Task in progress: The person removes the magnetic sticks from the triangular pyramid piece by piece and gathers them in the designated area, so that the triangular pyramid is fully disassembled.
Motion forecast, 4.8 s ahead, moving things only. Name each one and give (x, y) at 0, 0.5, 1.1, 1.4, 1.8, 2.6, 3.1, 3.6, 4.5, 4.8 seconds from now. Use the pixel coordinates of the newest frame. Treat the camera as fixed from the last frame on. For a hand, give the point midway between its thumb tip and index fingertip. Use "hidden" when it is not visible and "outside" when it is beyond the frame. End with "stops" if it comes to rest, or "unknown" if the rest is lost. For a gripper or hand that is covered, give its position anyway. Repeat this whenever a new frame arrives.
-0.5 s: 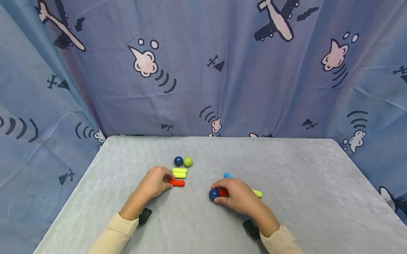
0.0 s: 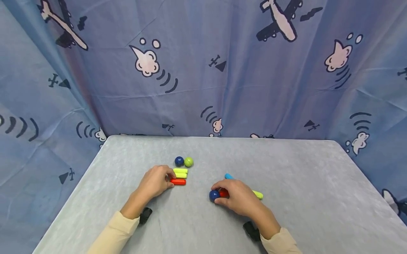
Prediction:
dark blue magnetic ball: (214, 195) (214, 196) (214, 195) (214, 195) (212, 195) (205, 195) (202, 196) (200, 193) stops
red magnetic stick: (224, 193) (224, 194) (224, 194) (226, 193) (223, 192) (218, 193) (216, 195) stops
light blue magnetic stick: (229, 177) (229, 177) (228, 176) (227, 176) (226, 177) (220, 177) stops
left hand: (181, 182) (180, 181) (181, 180) (180, 180) (181, 180) (191, 183) (213, 197) (210, 194) stops

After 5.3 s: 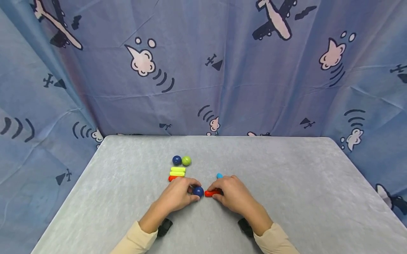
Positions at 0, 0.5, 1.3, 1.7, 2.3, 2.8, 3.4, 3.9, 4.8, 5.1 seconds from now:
dark blue magnetic ball: (198, 192) (198, 191) (190, 185) (169, 169) (163, 162) (165, 162) stops
dark blue magnetic ball: hidden hidden hidden (229, 191) (230, 190) (229, 188) (227, 187) (227, 187) (219, 188) (217, 191)
light blue magnetic stick: (219, 176) (219, 176) (220, 177) (221, 179) (222, 179) (219, 179) (217, 178) (216, 178) (210, 179) (208, 182)
neon yellow magnetic stick: hidden hidden hidden hidden hidden (237, 189) (235, 187) (234, 186) (227, 189) (226, 192)
left hand: (207, 193) (207, 193) (199, 184) (179, 170) (172, 161) (174, 160) (176, 159) (176, 160) (188, 174) (211, 196)
right hand: (216, 193) (217, 195) (220, 195) (227, 194) (231, 192) (230, 190) (229, 189) (228, 189) (221, 191) (220, 193)

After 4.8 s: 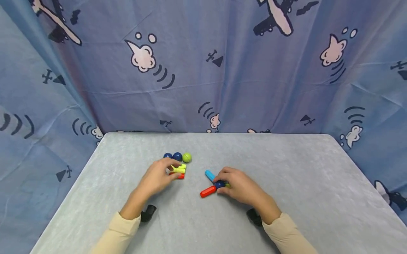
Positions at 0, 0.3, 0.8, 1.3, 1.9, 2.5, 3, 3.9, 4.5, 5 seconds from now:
red magnetic stick: (209, 191) (206, 194) (206, 194) (206, 195) (205, 196) (202, 197) (194, 194) (175, 184) stops
light blue magnetic stick: (211, 176) (208, 178) (208, 178) (208, 179) (209, 180) (207, 184) stops
left hand: (189, 170) (212, 192) (215, 194) (215, 194) (212, 195) (211, 196) (201, 192) (182, 185) (178, 184) (178, 182)

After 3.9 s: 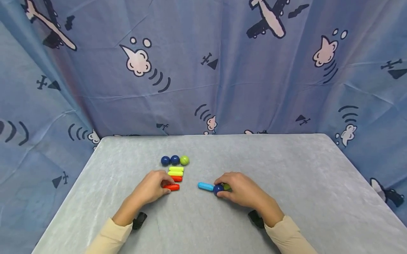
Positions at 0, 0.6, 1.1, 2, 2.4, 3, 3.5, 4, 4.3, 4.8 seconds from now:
light blue magnetic stick: (205, 186) (206, 187) (205, 186) (204, 190) (203, 190) (203, 191) (201, 194) (201, 195) (197, 196) (173, 189)
left hand: (180, 187) (176, 187) (176, 184) (177, 184) (178, 183) (204, 189) (210, 195) (210, 196) (207, 197) (183, 191)

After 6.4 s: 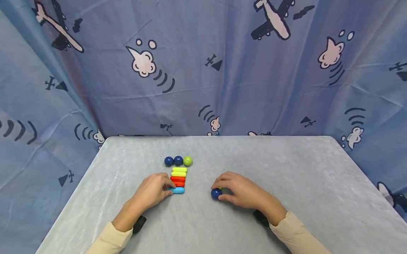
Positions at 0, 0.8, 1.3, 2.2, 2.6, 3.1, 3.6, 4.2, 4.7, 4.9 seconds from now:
dark blue magnetic ball: (216, 193) (218, 193) (219, 193) (217, 194) (216, 195) (217, 195) (217, 194) (216, 192) (213, 184) (210, 179)
neon yellow magnetic stick: hidden (206, 187) (205, 191) (204, 195) (202, 198) (175, 197) stops
left hand: (181, 191) (179, 189) (181, 189) (212, 195) (209, 197) (183, 196) (181, 196) (181, 195) (179, 196) (178, 195)
right hand: (222, 194) (222, 194) (223, 194) (221, 195) (220, 196) (221, 196) (220, 196) (219, 193) (217, 185) (214, 180)

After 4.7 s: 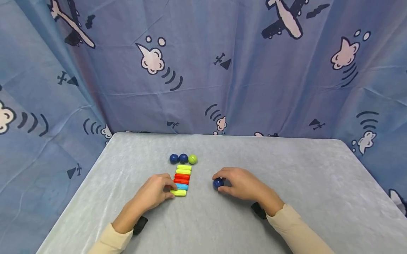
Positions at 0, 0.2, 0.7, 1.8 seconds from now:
dark blue magnetic ball: (218, 183) (215, 178) (209, 166) (202, 162)
right hand: (222, 185) (219, 180) (213, 167) (207, 163)

